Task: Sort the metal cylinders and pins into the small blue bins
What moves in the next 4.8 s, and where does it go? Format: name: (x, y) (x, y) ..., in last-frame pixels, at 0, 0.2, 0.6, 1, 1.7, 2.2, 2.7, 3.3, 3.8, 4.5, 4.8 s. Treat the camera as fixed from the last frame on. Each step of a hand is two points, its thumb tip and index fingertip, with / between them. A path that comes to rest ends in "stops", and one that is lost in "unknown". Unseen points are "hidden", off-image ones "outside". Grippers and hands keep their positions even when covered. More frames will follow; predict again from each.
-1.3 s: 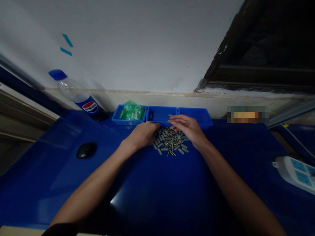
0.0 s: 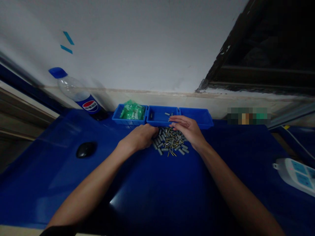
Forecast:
gray metal cylinder: hidden hidden hidden hidden (167, 127) (169, 119) (160, 114) stops
gray metal cylinder: hidden hidden hidden hidden hidden hidden hidden (166, 129) (168, 130) (171, 121) hidden
left hand: (149, 140)/(154, 139) (149, 138)/(154, 139) (148, 141)/(155, 138) (148, 136)/(156, 135) (165, 128)/(167, 123) (152, 142)/(157, 140) (148, 136)/(152, 138) (161, 132)/(161, 133) (161, 134)/(162, 134) (155, 132)/(160, 133) (154, 132)/(157, 132)
right hand: (172, 125)/(169, 119) (172, 125)/(170, 121) (172, 124)/(169, 122) (171, 124)/(169, 122) (169, 128)/(167, 126) (173, 125)/(172, 119) (172, 124)/(171, 121) (168, 128)/(167, 127) (170, 132)/(170, 130) (173, 122)/(172, 120) (172, 123)/(172, 121)

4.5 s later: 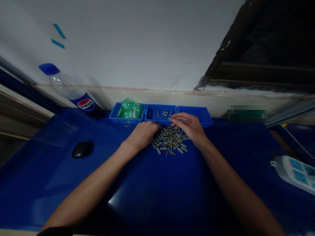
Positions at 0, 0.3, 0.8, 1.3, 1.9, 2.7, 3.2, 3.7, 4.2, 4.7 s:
gray metal cylinder: hidden hidden hidden (170, 125) (164, 115) hidden hidden hidden hidden hidden
left hand: (153, 130)/(158, 132) (152, 131)/(155, 131) (153, 133)/(154, 135) (167, 127)/(168, 126) (157, 133)/(164, 133) (154, 132)/(155, 133) (153, 134)/(156, 133) (165, 130)/(163, 129) (157, 132)/(166, 133) (152, 130)/(158, 130)
right hand: (171, 120)/(171, 118) (171, 122)/(171, 120) (171, 123)/(170, 121) (169, 126)/(168, 125) (172, 122)/(169, 115) (172, 122)/(170, 119) (174, 123)/(172, 122) (169, 128)/(168, 126) (175, 120)/(172, 115) (174, 121)/(172, 118)

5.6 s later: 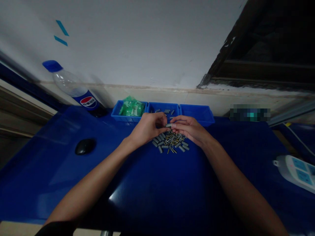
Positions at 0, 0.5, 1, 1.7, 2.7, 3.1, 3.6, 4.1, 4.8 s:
gray metal cylinder: hidden hidden (165, 126) (172, 124) hidden hidden hidden hidden hidden
left hand: (169, 129)/(167, 126) (157, 130)/(159, 135) (162, 128)/(167, 127) (166, 128)/(166, 127) (158, 134)/(161, 136) (169, 122)/(167, 124) (162, 129)/(166, 130) (159, 136)/(164, 137) (166, 125)/(167, 118)
right hand: (171, 126)/(171, 123) (175, 119)/(173, 115) (175, 122)/(172, 120) (172, 125)/(170, 122) (174, 122)/(171, 118) (170, 127)/(168, 124) (173, 123)/(172, 120) (175, 120)/(173, 116) (171, 127)/(168, 122)

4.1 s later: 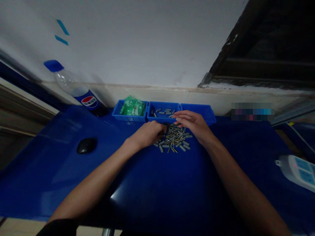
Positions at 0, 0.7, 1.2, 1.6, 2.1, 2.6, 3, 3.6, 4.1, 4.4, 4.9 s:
left hand: (160, 135)/(164, 136) (167, 124)/(168, 117) (158, 140)/(162, 137) (156, 137)/(160, 138) (165, 125)/(167, 124) (169, 129)/(165, 126) (155, 146)/(160, 143) (161, 127)/(168, 127) (167, 125)/(168, 123) (168, 128)/(168, 124) (156, 135)/(160, 135)
right hand: (176, 120)/(174, 115) (172, 126)/(168, 122) (174, 123)/(172, 116) (175, 120)/(173, 116) (174, 123)/(172, 119) (171, 125)/(169, 123) (175, 120)/(171, 113) (174, 121)/(172, 118) (173, 125)/(171, 121) (172, 127)/(171, 123) (176, 119)/(173, 114)

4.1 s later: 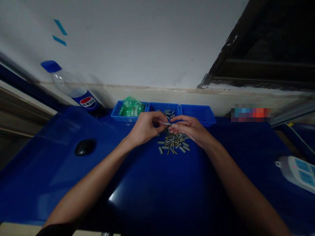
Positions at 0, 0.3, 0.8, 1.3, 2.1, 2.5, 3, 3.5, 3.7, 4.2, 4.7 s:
left hand: (166, 127)/(168, 125) (167, 129)/(167, 125) (155, 136)/(160, 136) (164, 130)/(167, 131) (165, 135)/(168, 134) (162, 140)/(168, 141) (158, 139)/(163, 140) (169, 130)/(171, 123) (170, 131)/(170, 126) (165, 148)/(168, 146) (163, 143)/(167, 145)
right hand: (172, 126)/(170, 122) (171, 128)/(170, 124) (175, 120)/(172, 115) (176, 121)/(173, 117) (175, 123)/(172, 115) (176, 121)/(174, 114) (176, 121)/(173, 116) (172, 129)/(169, 125) (171, 131)/(169, 127) (178, 121)/(175, 114) (177, 121)/(174, 117)

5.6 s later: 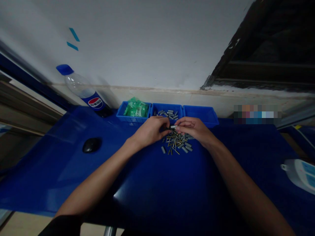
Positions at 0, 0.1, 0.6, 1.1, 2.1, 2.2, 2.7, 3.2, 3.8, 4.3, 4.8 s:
gray metal cylinder: (173, 127) (174, 120) hidden hidden hidden hidden hidden hidden hidden hidden hidden
left hand: (170, 132)/(169, 130) (168, 142)/(169, 138) (161, 144)/(165, 145) (163, 139)/(169, 137) (168, 135)/(177, 137) (167, 133)/(174, 136) (166, 132)/(176, 130) (173, 127)/(174, 124) (173, 137)/(184, 134) (175, 133)/(178, 136) (176, 132)/(185, 130)
right hand: (175, 129)/(175, 126) (177, 126)/(176, 121) (179, 122)/(177, 118) (180, 123)/(177, 119) (183, 118)/(181, 116) (183, 118)/(181, 116) (183, 119)/(181, 117) (178, 130)/(175, 126) (184, 121)/(180, 116) (190, 137)/(187, 133) (189, 138)/(189, 135)

